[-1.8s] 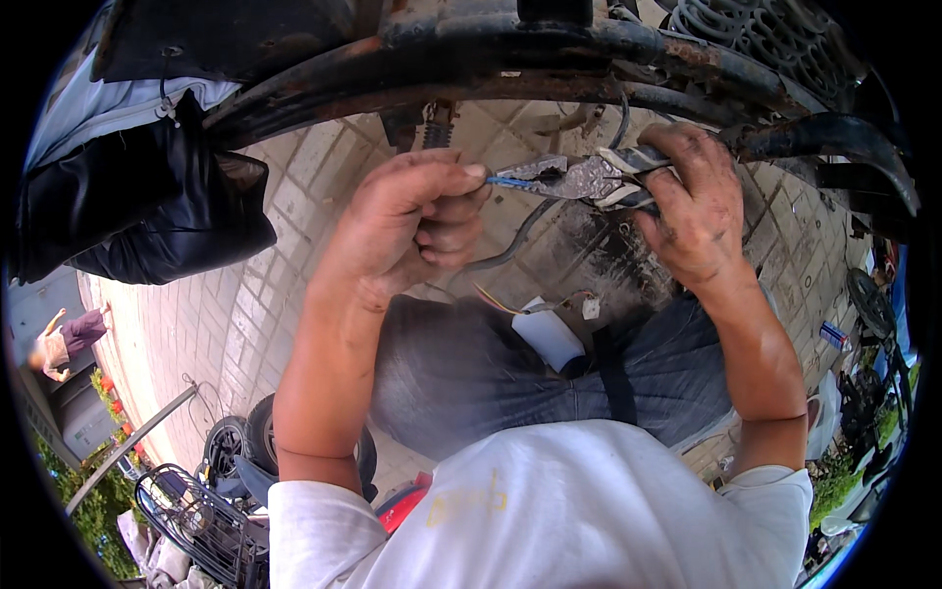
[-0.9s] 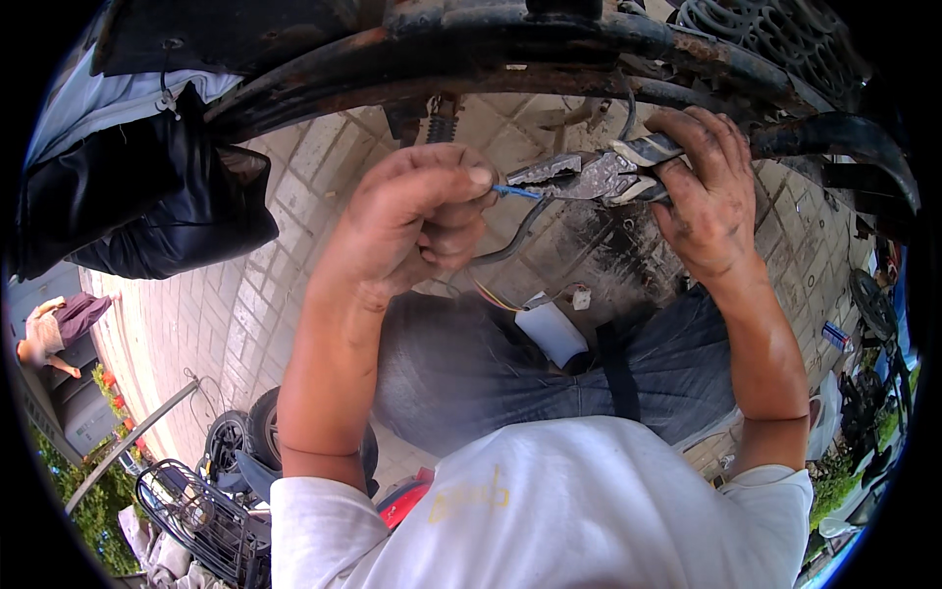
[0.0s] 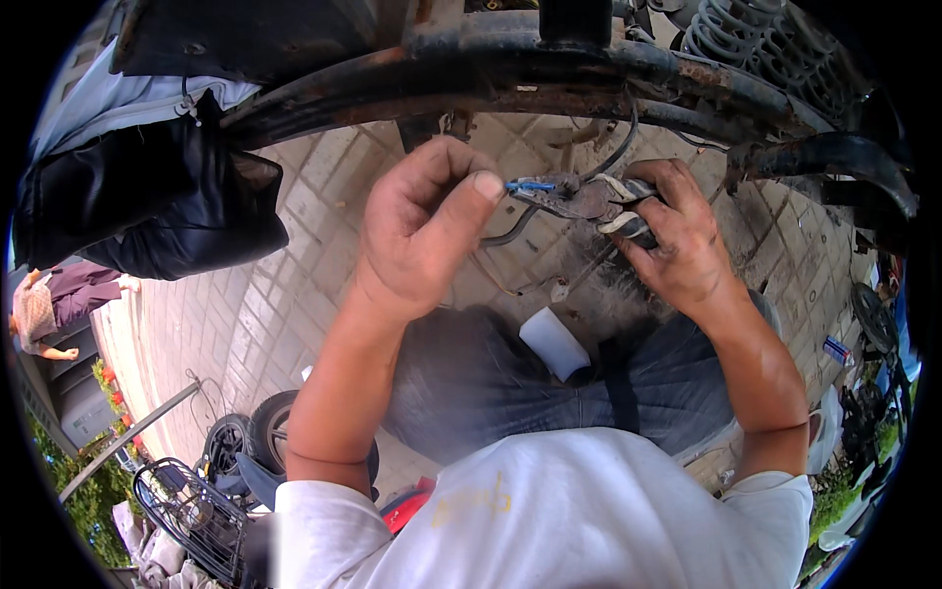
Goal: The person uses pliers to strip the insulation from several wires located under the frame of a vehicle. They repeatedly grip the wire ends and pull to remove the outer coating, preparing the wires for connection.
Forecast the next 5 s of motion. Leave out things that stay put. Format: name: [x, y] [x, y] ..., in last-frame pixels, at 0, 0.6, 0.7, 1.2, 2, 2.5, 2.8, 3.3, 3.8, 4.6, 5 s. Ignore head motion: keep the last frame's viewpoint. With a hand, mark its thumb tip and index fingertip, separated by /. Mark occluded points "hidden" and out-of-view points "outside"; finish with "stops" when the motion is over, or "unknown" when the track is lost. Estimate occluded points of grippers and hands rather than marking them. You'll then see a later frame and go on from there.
pliers with taped handles: [601, 202] [636, 179] [625, 164] [615, 164] [620, 159] [622, 138] [631, 158] [624, 213] [639, 219] [638, 214] [635, 213]
dark cable with blue wire ends: [515, 186] [559, 187] [534, 169] [536, 166] [537, 144] [572, 195] [565, 171] [544, 146] [570, 151] [582, 135] [576, 137]
left hand: [495, 182]/[489, 185] [537, 186]/[528, 198] [524, 167]/[518, 182] [527, 158]/[521, 173] [546, 169]/[514, 166] [558, 193]/[558, 197] [569, 201]/[565, 196] [544, 156]/[553, 142] [567, 169]/[565, 163] [569, 163]/[565, 146] [574, 156]/[583, 166]
right hand: [629, 242]/[634, 210] [673, 189]/[671, 173] [649, 187]/[648, 158] [635, 188]/[648, 173] [630, 206]/[628, 178] [613, 170]/[630, 152] [621, 204]/[627, 191] [639, 271]/[643, 248] [655, 262]/[666, 240] [643, 258]/[663, 240] [633, 262]/[649, 249]

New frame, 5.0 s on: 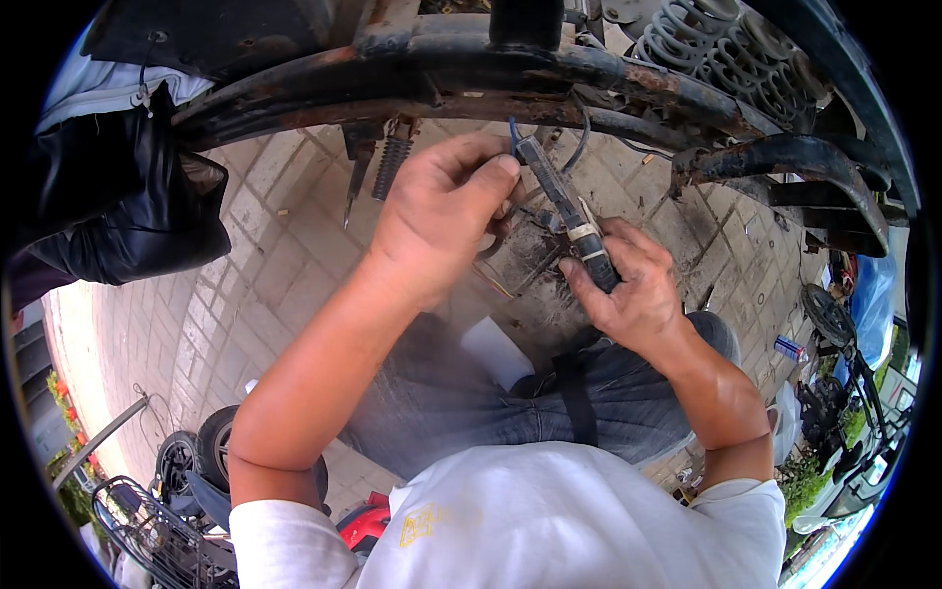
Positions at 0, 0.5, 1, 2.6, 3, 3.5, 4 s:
pliers with taped handles: [574, 218] [585, 227] [570, 208] [564, 225] [569, 224] [568, 232] [571, 237]
dark cable with blue wire ends: [515, 141] [517, 137] [502, 137] [497, 153] [500, 167] [497, 163] [503, 169]
left hand: [513, 160]/[521, 170] [508, 153]/[517, 155] [504, 155]/[510, 159] [524, 195]/[493, 182] [548, 211]/[465, 205] [546, 227]/[470, 203] [538, 231]/[469, 204]
right hand: [573, 266]/[589, 253] [570, 301]/[594, 295] [584, 247]/[595, 220] [565, 282]/[584, 275] [561, 286]/[578, 280] [574, 286]/[589, 272] [585, 288]/[604, 280]

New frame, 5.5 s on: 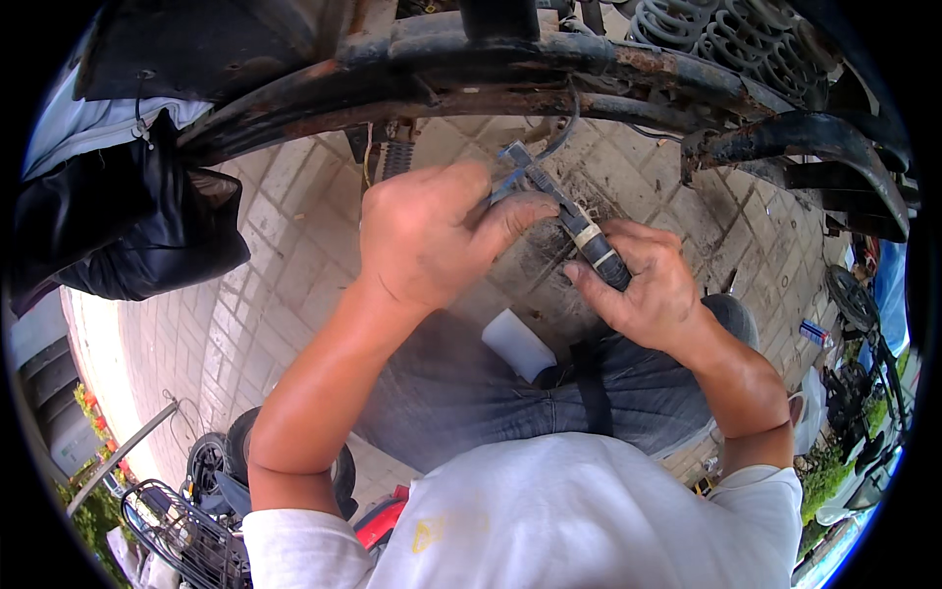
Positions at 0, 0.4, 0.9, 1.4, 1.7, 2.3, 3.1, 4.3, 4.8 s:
pliers with taped handles: [574, 221] [572, 214] [559, 204] [551, 205] [544, 202] [542, 216] [561, 195] stops
dark cable with blue wire ends: [505, 181] [469, 157] [473, 151] [468, 152] [474, 173] [487, 192] [475, 155] [441, 125] [445, 140]
left hand: [535, 219]/[462, 216] [479, 179]/[457, 169] [468, 169]/[468, 152] [456, 164]/[458, 154] [465, 195]/[471, 191] [534, 234]/[478, 224] [473, 172]/[472, 173] [447, 144]/[448, 125] [445, 158]/[451, 144]
right hand: [578, 275]/[598, 270] [577, 271]/[597, 264] [574, 257]/[590, 251] [576, 251]/[581, 226] [561, 262]/[572, 252] [551, 276]/[568, 270] [553, 263]/[570, 262] [565, 227]/[562, 207] [563, 229]/[568, 205]

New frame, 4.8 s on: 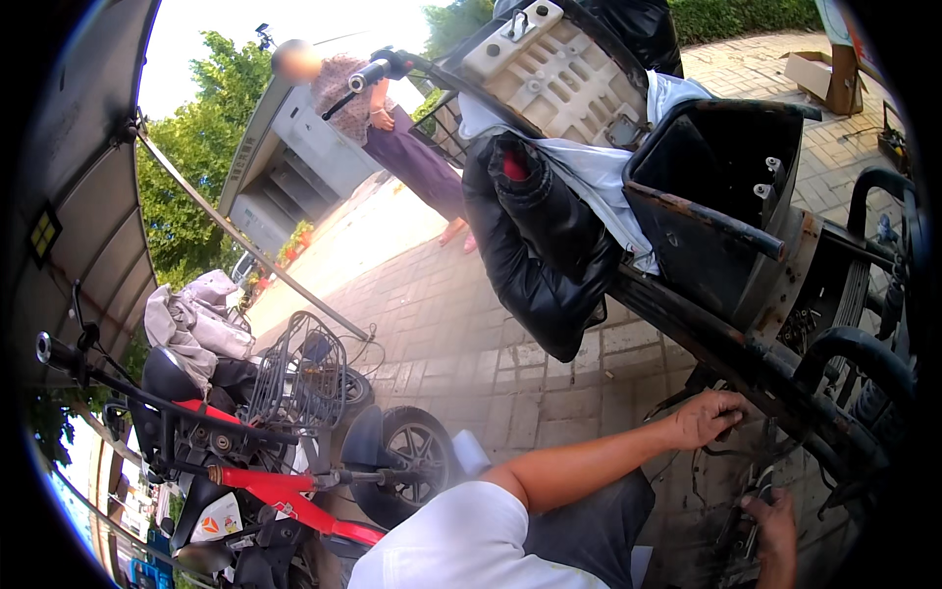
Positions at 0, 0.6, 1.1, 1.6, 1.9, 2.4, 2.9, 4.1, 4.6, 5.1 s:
pliers with taped handles: [761, 483] [762, 479] [765, 481] [770, 487] [775, 502] [769, 526] [773, 546] [758, 558] [761, 551] [782, 554]
dark cable with blue wire ends: [745, 412] [747, 408] [743, 408] [747, 422] [751, 461] [741, 485] [742, 506] [728, 515] [728, 515] [744, 514]
left hand: [738, 421]/[745, 416] [745, 414]/[732, 418] [739, 414]/[742, 416] [740, 424]/[740, 422] [739, 457]/[745, 452] [730, 482]/[736, 476] [725, 506]/[740, 498] [707, 507]/[729, 500] [709, 509]/[727, 505] [719, 524]/[713, 512]
right hand: [748, 504]/[760, 494] [746, 503]/[764, 491] [748, 508]/[768, 493] [763, 520]/[774, 511] [766, 546]/[787, 524] [771, 562]/[792, 540] [783, 574]/[800, 559] outside/[771, 578] [767, 587]/[786, 565] [782, 577]/[793, 550]

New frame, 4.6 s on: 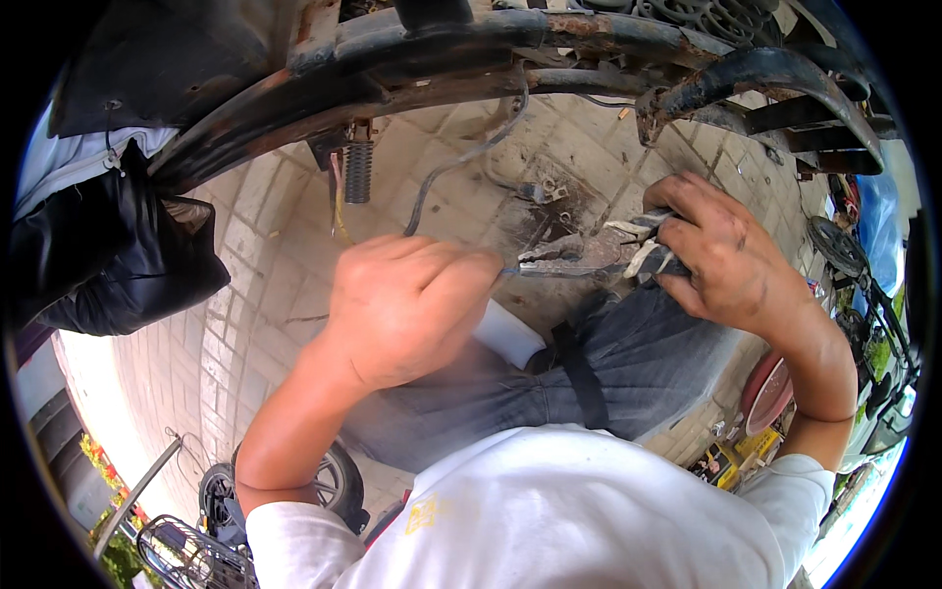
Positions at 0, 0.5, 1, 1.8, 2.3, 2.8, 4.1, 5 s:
pliers with taped handles: [611, 250] [640, 219] [723, 199] [572, 141] [559, 133] [542, 142] [472, 165] [501, 147]
dark cable with blue wire ends: [508, 271] [532, 248] [489, 168] [536, 199] [457, 144] [452, 131] hidden [426, 157]
left hand: [472, 286]/[489, 265] [510, 282]/[484, 279] [478, 209]/[460, 207] [520, 249]/[505, 237] [440, 173]/[437, 179] [445, 146]/[459, 156] [406, 164]/[420, 166] [419, 146]/[431, 155]
right hand: [673, 278]/[671, 243] [671, 241]/[650, 207] [714, 218]/[708, 185] [568, 193]/[567, 156] [567, 167]/[578, 139] [551, 179]/[561, 149] [524, 252]/[503, 210] [545, 220]/[540, 180]

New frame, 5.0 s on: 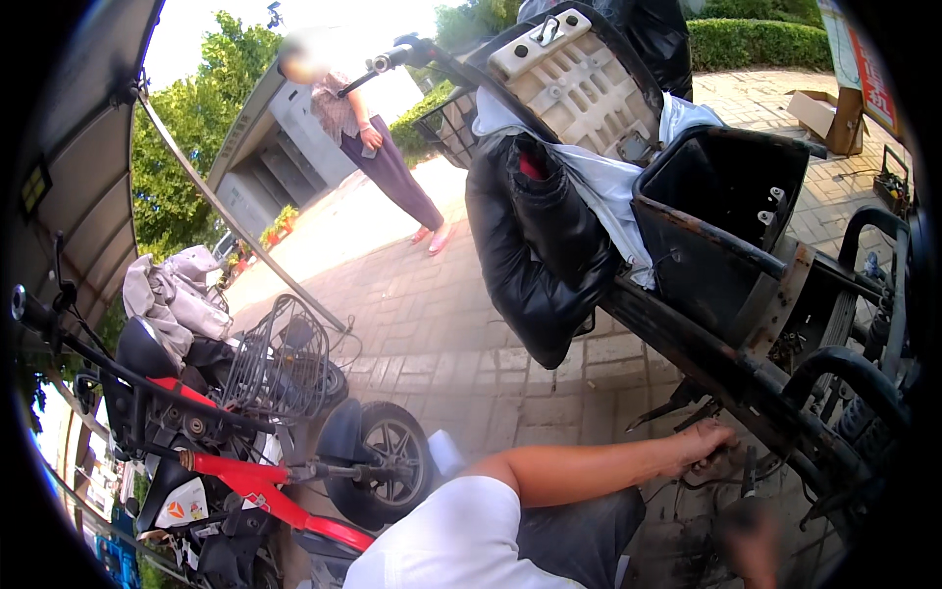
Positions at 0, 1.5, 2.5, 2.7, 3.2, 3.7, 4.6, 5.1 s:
pliers with taped handles: [749, 477] [743, 500] [730, 506] [732, 502] [733, 502] [735, 496] stops
left hand: [733, 442]/[732, 450] [732, 453]/[734, 461] [733, 477]/[716, 463] [728, 486]/[716, 473] [747, 476]/[723, 464] [735, 483]/[712, 467] stops
right hand: [726, 532]/[744, 512] [718, 545]/[726, 534] [715, 533]/[725, 543] [715, 534]/[724, 544] [724, 522]/[732, 529] [717, 530]/[727, 532] [712, 529]/[720, 530] [706, 528]/[716, 532]

